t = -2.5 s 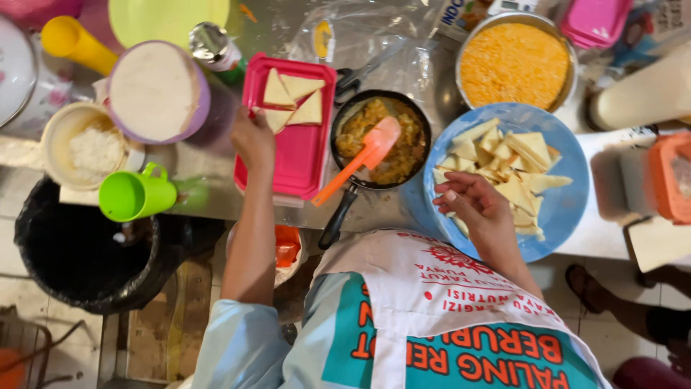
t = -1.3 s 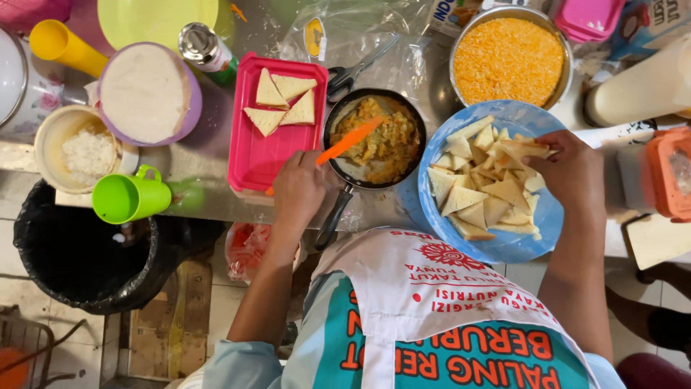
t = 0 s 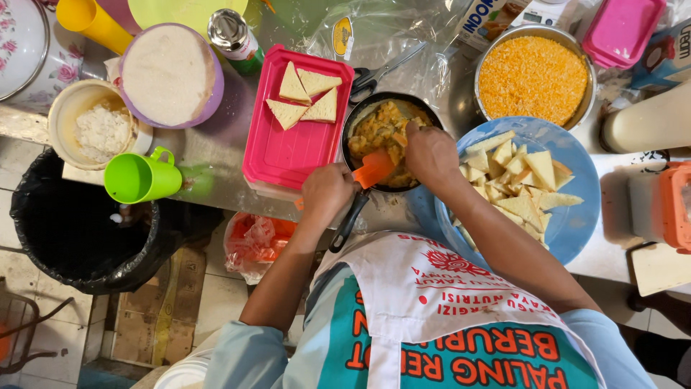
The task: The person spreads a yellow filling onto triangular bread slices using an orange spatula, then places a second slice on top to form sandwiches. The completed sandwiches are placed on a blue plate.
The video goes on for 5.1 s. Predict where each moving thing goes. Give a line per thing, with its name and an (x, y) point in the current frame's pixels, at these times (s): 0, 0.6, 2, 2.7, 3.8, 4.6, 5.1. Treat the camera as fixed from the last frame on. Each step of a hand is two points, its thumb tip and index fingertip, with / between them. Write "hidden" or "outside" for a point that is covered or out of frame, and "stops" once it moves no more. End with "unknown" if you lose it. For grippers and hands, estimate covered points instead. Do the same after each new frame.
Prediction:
orange spatula: (360, 177) (360, 170) (398, 168) (408, 174) (397, 170) stops
triangular bread slice with filling: (411, 130) (399, 137) (452, 157) (468, 151) (466, 159) (465, 171) (465, 162)
left hand: (353, 180)/(351, 181) (345, 177)/(346, 177) (370, 174)/(374, 170) (372, 181)/(374, 175) (366, 175)/(369, 172) stops
right hand: (414, 148)/(416, 133) (406, 148)/(405, 146) (475, 155)/(465, 135) (491, 149)/(480, 127) (485, 150)/(468, 128) (489, 162)/(472, 139) (489, 158)/(479, 133)

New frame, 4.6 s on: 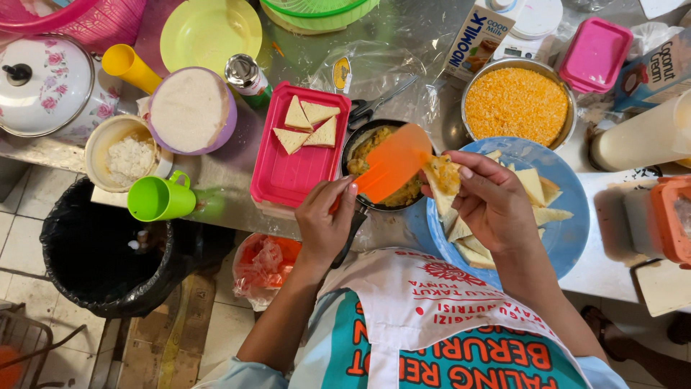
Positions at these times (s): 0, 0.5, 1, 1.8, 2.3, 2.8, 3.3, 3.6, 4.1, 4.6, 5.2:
orange spatula: (378, 175) (377, 177) (389, 184) (396, 179) (396, 187) (387, 195) (390, 187) (386, 175) (386, 192) (394, 184) (390, 196)
triangular bread slice with filling: (443, 179) (444, 172) (454, 170) (452, 175) (442, 187) (436, 203) (431, 204) (433, 192) (443, 187) (441, 193) (448, 184)
left hand: (354, 186)/(354, 180) (351, 186)/(353, 183) (362, 192)/(364, 187) (367, 191)/(369, 185) (366, 193)/(368, 187) (360, 191)/(360, 187) (361, 187)/(361, 184) (353, 183)/(357, 179) (356, 196)/(356, 195) (361, 189)/(363, 185) (361, 201)/(363, 197)
right hand: (463, 171)/(447, 151) (464, 168)/(454, 147) (473, 166)/(465, 144) (473, 168)/(466, 148) (464, 176)/(453, 152) (455, 195)/(438, 161) (439, 211)/(422, 170) (452, 199)/(436, 169) (461, 174)/(442, 155) (463, 177)/(450, 170) (472, 171)/(461, 163)

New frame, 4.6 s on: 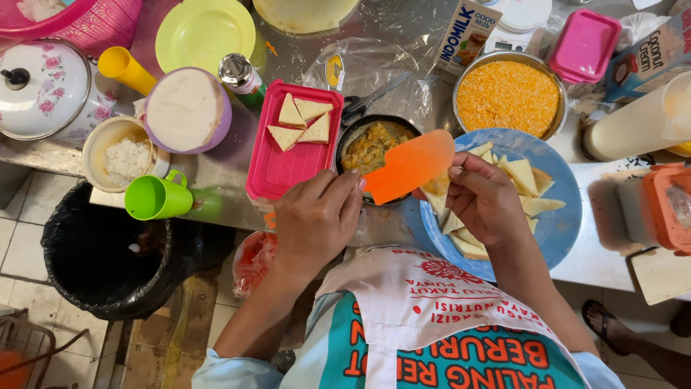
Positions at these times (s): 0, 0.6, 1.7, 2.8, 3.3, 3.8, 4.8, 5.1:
orange spatula: (387, 179) (383, 191) (374, 179) (353, 164) (406, 174) (344, 172) stops
triangular bread slice with filling: (436, 188) (443, 179) (443, 180) (443, 168) (429, 180) (427, 153) (380, 146) (381, 145)
left hand: (354, 185)/(356, 181) (354, 197)/(356, 193) (347, 184)/(352, 180) (345, 182)/(363, 184) (382, 190)/(399, 181) (338, 184)/(330, 182) (338, 193)/(330, 187) (341, 188)/(333, 186)
right hand: (458, 172)/(445, 165) (467, 166)/(456, 158) (462, 167)/(449, 161) (466, 164)/(457, 156) (451, 170)/(448, 162) (447, 147)/(443, 140) (387, 148)/(380, 143) (394, 145)/(387, 138)

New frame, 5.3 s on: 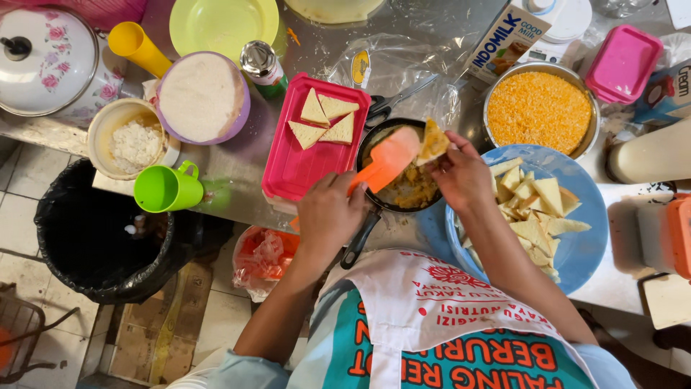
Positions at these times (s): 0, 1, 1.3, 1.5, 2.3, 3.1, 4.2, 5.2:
orange spatula: (373, 172) (452, 189) (471, 204) (482, 203) (515, 218) (518, 212) (490, 223) (516, 236)
triangular bread slice with filling: (431, 144) (464, 143) (471, 146) (474, 147) (493, 143) (495, 149) (477, 159) (494, 151)
left hand: (363, 190)/(354, 180) (389, 196)/(381, 183) (397, 200)/(390, 185) (397, 198)/(390, 183) (406, 206)/(403, 191) (402, 201)/(396, 186) (396, 205)/(389, 191) (399, 215)/(394, 198)
right hand: (449, 147)/(446, 134) (489, 152)/(486, 136) (495, 153)/(491, 136) (499, 155)/(496, 138) (513, 156)/(511, 140) (520, 154)/(518, 137) (503, 160)/(496, 145) (519, 159)/(515, 144)

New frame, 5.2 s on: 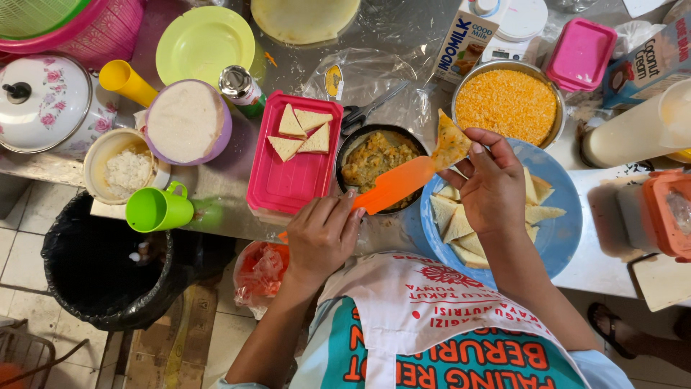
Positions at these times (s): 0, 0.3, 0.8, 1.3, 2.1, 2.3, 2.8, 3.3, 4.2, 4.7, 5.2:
orange spatula: (380, 193) (385, 192) (385, 184) (367, 177) (379, 179) stops
triangular bread slice with filling: (449, 144) (451, 141) (449, 145) (456, 160) (424, 224) (416, 204) (386, 185) (388, 185) (415, 192) (415, 195) (400, 189)
plain triangular bread slice: hidden hidden hidden hidden hidden hidden (464, 223) (526, 186) (498, 205) (470, 202) (533, 181)
left hand: (360, 210)/(355, 195) (363, 209)/(358, 193) (364, 202)/(357, 187) (355, 194)/(350, 179) (396, 193)/(423, 207) (383, 181)/(412, 189) (344, 177)/(371, 174) (349, 180)/(372, 172) (382, 185)/(407, 177) (378, 186)/(408, 178) (362, 183)/(387, 173)
right hand: (473, 149)/(468, 135) (474, 150)/(469, 136) (473, 154)/(467, 140) (481, 158)/(476, 144) (435, 210)/(440, 199) (478, 186)/(476, 177) (464, 221)/(466, 208) (534, 185)/(538, 178) (512, 208)/(512, 189) (486, 206)/(486, 192) (544, 190)/(548, 169)

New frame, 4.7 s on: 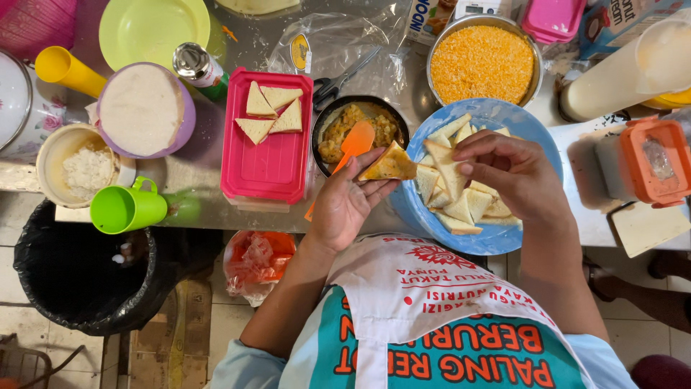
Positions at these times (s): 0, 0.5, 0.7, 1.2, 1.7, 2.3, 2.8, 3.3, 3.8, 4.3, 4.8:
triangular bread slice with filling: (390, 164) (374, 160) (383, 161) (387, 163) (396, 164) (396, 160) (394, 164) (400, 167) (399, 164) (392, 174) (395, 178)
plain triangular bread slice: (447, 166) (510, 138) (521, 135) (526, 132) (446, 170) (412, 172) (410, 173) (408, 172) (403, 171) (399, 185) (404, 184)
left hand: (350, 158)/(381, 147) (333, 156)/(360, 144) (343, 156)/(372, 146) (350, 157)/(379, 148) (362, 158)/(389, 150) (369, 154)/(397, 145) (405, 180)/(399, 146) (403, 166)/(399, 151) (397, 174)/(393, 145) (406, 199)/(396, 156) (402, 191)/(392, 160)
right hand: (463, 169)/(463, 154) (522, 146)/(524, 125) (534, 145)/(542, 131) (539, 129)/(544, 124) (470, 163)/(469, 144) (426, 170)/(428, 154) (421, 172)/(426, 156) (417, 167)/(423, 154) (417, 188)/(431, 155) (409, 193)/(420, 163) (414, 186)/(425, 165)

